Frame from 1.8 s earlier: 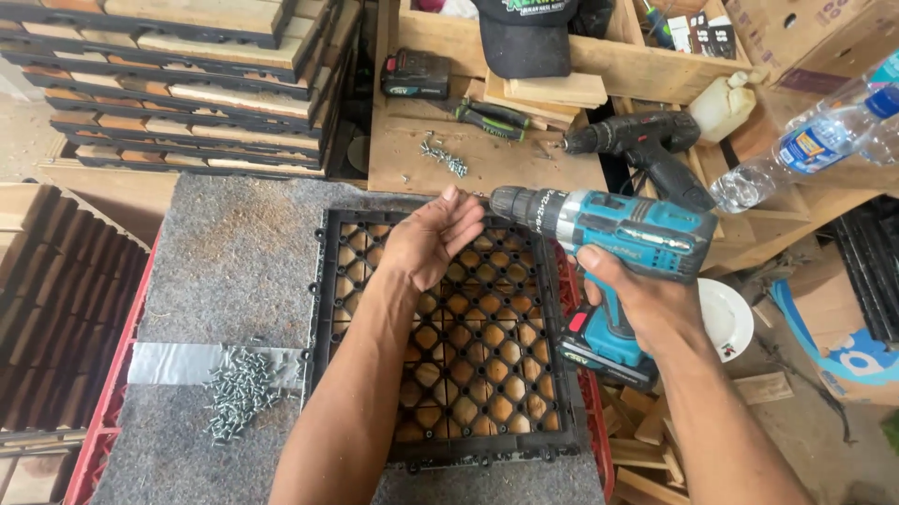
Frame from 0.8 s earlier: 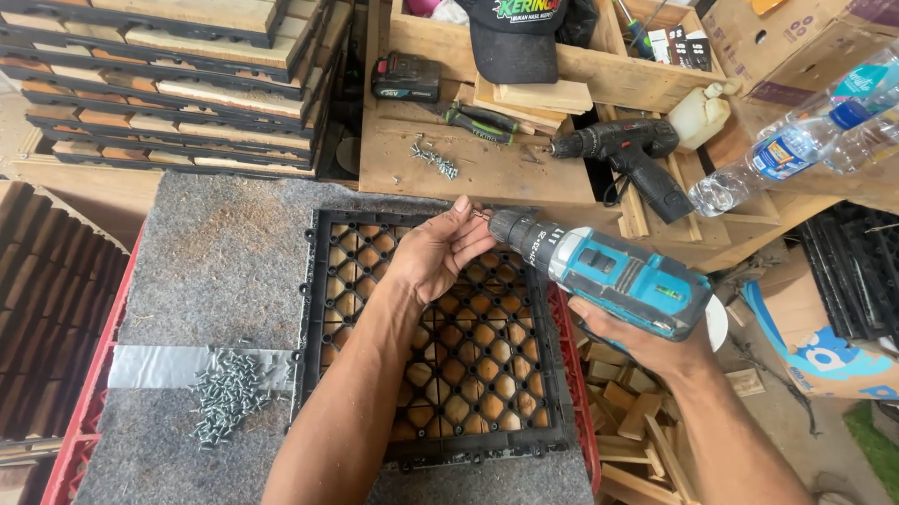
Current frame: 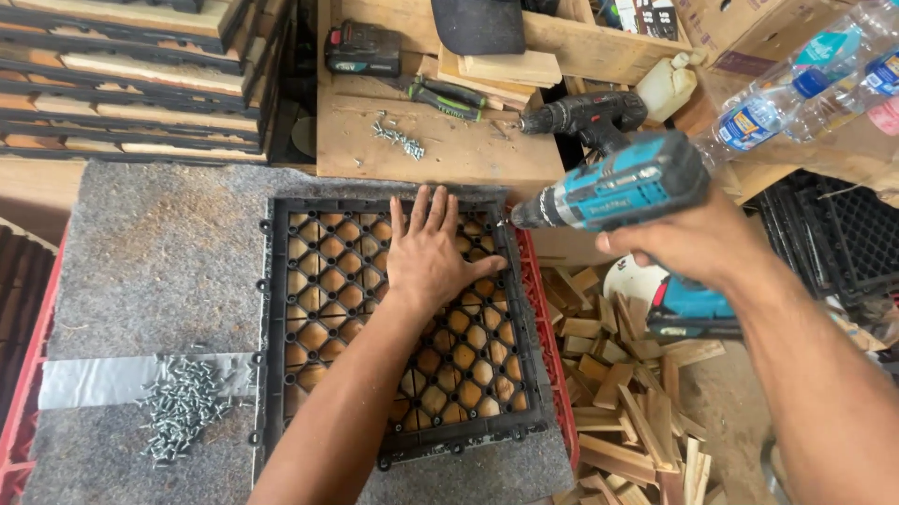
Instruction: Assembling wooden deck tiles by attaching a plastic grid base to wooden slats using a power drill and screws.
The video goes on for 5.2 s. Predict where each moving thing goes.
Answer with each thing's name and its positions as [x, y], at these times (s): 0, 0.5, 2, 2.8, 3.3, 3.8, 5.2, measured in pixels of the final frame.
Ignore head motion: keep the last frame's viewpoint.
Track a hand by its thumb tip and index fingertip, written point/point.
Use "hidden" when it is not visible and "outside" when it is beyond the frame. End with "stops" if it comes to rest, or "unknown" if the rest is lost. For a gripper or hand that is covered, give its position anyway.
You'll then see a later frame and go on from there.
teal cordless drill: [621, 188] [580, 182] [530, 188] [537, 170] [581, 191] [623, 298] [613, 227]
small silver screw: hidden hidden hidden hidden hidden [467, 227] [503, 260]
left hand: [507, 261]/[454, 192] [505, 263]/[455, 202] [524, 287]/[453, 207] [374, 152]/[360, 152] [474, 225]/[476, 216] [456, 208]/[461, 228] [531, 300]/[465, 215]
right hand: [603, 249]/[607, 207] [562, 236]/[579, 230] [562, 232]/[552, 227] [552, 229]/[552, 214] [586, 271]/[589, 239] [591, 324]/[602, 307] [606, 281]/[603, 271]

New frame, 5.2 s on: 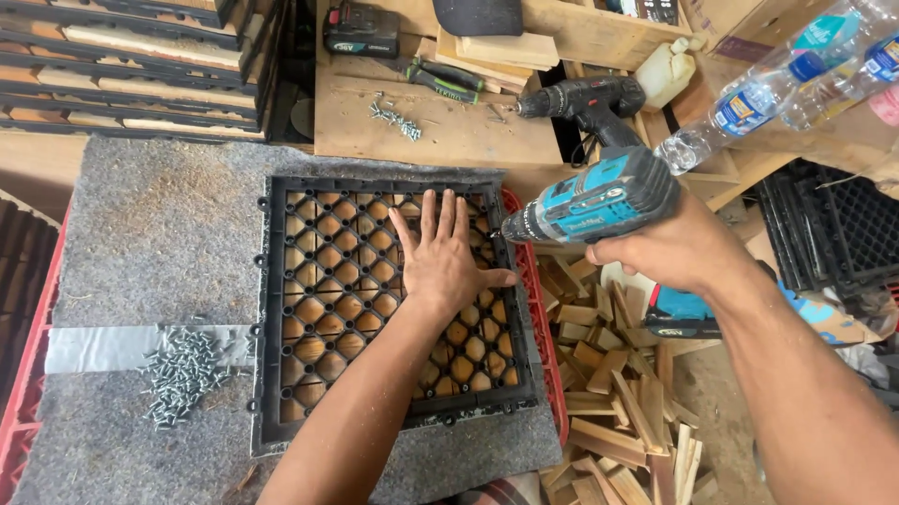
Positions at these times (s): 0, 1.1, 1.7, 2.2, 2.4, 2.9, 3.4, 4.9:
teal cordless drill: [601, 201] [521, 191] [494, 167] [501, 160] [562, 176] [582, 270] [577, 279] [643, 336]
left hand: [523, 277]/[459, 194] [537, 296]/[473, 204] [530, 313]/[476, 222] [459, 258]/[454, 216] [450, 260]/[461, 208] [445, 258]/[452, 210] [409, 124]/[400, 110] [468, 246]/[476, 255]
right hand: [593, 254]/[591, 244] [558, 239]/[551, 230] [542, 203]/[528, 184] [551, 201]/[545, 177] [606, 231]/[582, 219] [623, 320]/[603, 312] [609, 314]/[574, 289] [602, 353]/[614, 339]

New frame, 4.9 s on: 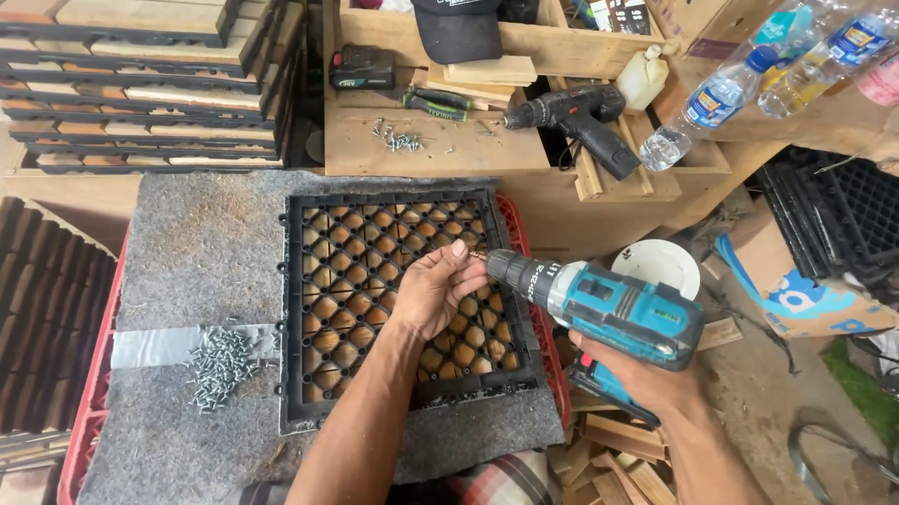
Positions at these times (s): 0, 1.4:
teal cordless drill: [618, 311] [545, 196]
left hand: [462, 247]/[471, 255] [528, 309]/[452, 237]
right hand: [583, 330]/[593, 317] [561, 246]/[550, 238]

